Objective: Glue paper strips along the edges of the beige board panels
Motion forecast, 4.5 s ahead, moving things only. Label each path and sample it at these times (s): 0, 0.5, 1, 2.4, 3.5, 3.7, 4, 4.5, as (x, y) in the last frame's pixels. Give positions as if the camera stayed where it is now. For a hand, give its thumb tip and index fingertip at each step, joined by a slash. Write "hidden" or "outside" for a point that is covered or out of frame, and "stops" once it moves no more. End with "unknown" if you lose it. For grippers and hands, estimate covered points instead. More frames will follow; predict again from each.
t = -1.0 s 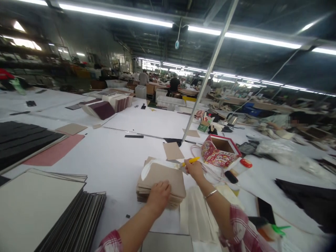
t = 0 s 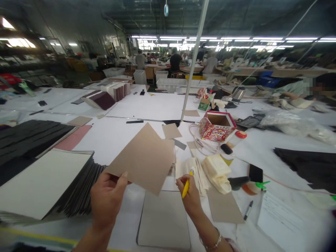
yellow-handled glue brush: (187, 185) (202, 212) (191, 214) (186, 209) (155, 192) (165, 192) (192, 198) (214, 215)
beige board panel: (143, 158) (166, 202) (164, 215) (164, 215) stops
left hand: (128, 172)/(124, 166) (149, 211)/(147, 207) (141, 221)/(141, 223) (141, 217)/(140, 224) (148, 220)/(153, 212) (148, 220)/(153, 213) (152, 212)/(154, 211) (176, 183)/(175, 181)
right hand: (180, 182)/(182, 181) (192, 207)/(197, 206) (184, 212)/(188, 211) (181, 207)/(182, 205) (156, 188)/(155, 191) (162, 189)/(163, 191) (188, 194)/(188, 195) (207, 204)/(206, 197)

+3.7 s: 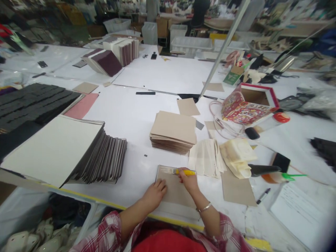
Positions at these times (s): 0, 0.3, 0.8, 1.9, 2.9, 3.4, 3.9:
yellow-handled glue brush: (183, 172) (214, 183) (240, 203) (201, 176) (203, 178) (196, 173) (196, 173)
cream paper strip: hidden hidden (195, 156) (178, 173) (180, 174) (176, 171) (176, 171)
left hand: (162, 193)/(167, 187) (168, 188)/(169, 187) (192, 163)/(191, 161) (164, 171)/(162, 170) (165, 169)/(165, 169) (162, 167)/(159, 164) (163, 166)/(160, 163)
right hand: (180, 169)/(179, 171) (210, 178)/(207, 178) (234, 192)/(230, 184) (195, 175)/(197, 174) (196, 176)/(198, 174) (191, 172)/(193, 169) (192, 172)/(193, 170)

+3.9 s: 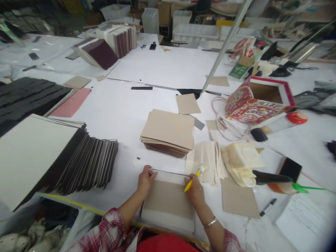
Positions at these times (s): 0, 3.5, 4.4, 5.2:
yellow-handled glue brush: (192, 181) (279, 199) (235, 144) (204, 111)
left hand: (156, 172)/(153, 168) (153, 212)/(148, 196) (177, 197)/(183, 182) (180, 153)/(182, 141)
right hand: (187, 180)/(189, 177) (274, 193)/(270, 191) (234, 141)/(223, 140) (198, 106)/(197, 112)

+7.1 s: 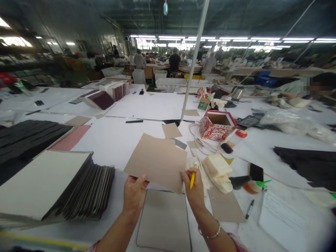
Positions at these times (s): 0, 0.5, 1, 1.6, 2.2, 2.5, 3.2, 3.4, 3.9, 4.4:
yellow-handled glue brush: (193, 178) (199, 221) (188, 215) (187, 215) (185, 215) (184, 213) (192, 207) (164, 194) (200, 201) (194, 191)
beige board panel: (157, 162) (170, 214) (165, 214) (164, 219) (164, 218) (164, 215) (166, 219) stops
left hand: (146, 173)/(141, 163) (144, 217)/(144, 222) (141, 214)/(142, 220) (144, 214)/(143, 220) (143, 213)/(142, 218) (141, 214)/(141, 218) (151, 217)/(154, 206) (161, 228)/(164, 216) (162, 217)/(163, 214) (179, 182)/(178, 182)
right hand: (184, 171)/(188, 171) (192, 215)/(194, 214) (183, 212)/(184, 211) (187, 213)/(184, 212) (187, 215)/(183, 210) (186, 215)/(182, 210) (185, 203)/(187, 197) (164, 190)/(161, 193) (195, 196)/(194, 199) (191, 188)/(189, 184)

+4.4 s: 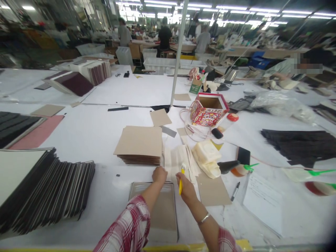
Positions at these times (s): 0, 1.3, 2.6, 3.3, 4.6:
yellow-handled glue brush: (181, 182) (187, 180) (209, 193) (179, 194) (173, 188)
cream paper strip: (167, 162) (171, 169) (185, 180) (151, 195) (150, 187)
left hand: (166, 173)/(165, 173) (171, 163)/(171, 169) (179, 167)/(175, 173) (135, 195)/(134, 199) (135, 186)/(134, 192)
right hand: (178, 179)/(177, 175) (180, 177)/(183, 174) (200, 188)/(203, 185) (172, 192)/(176, 188) (170, 186)/(170, 182)

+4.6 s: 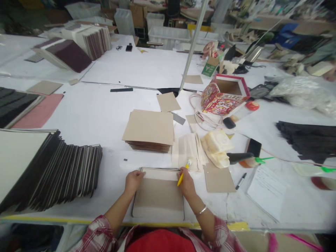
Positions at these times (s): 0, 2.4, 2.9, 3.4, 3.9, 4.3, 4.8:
yellow-handled glue brush: (183, 176) hidden (166, 197) (194, 199) (189, 206) (188, 195) (187, 190)
cream paper strip: (160, 174) (150, 184) hidden hidden hidden hidden hidden
dark-edged pale grey panel: (18, 160) outside (119, 195) (165, 197) (155, 205) (106, 192) (108, 186)
dark-edged pale grey panel: hidden hidden hidden hidden (160, 169) (161, 193) (161, 194)
left hand: (144, 172)/(143, 177) outside (140, 236)/(149, 221) (138, 198)/(135, 188) (134, 194)/(134, 184) (112, 191)/(108, 177) (149, 213)/(151, 199)

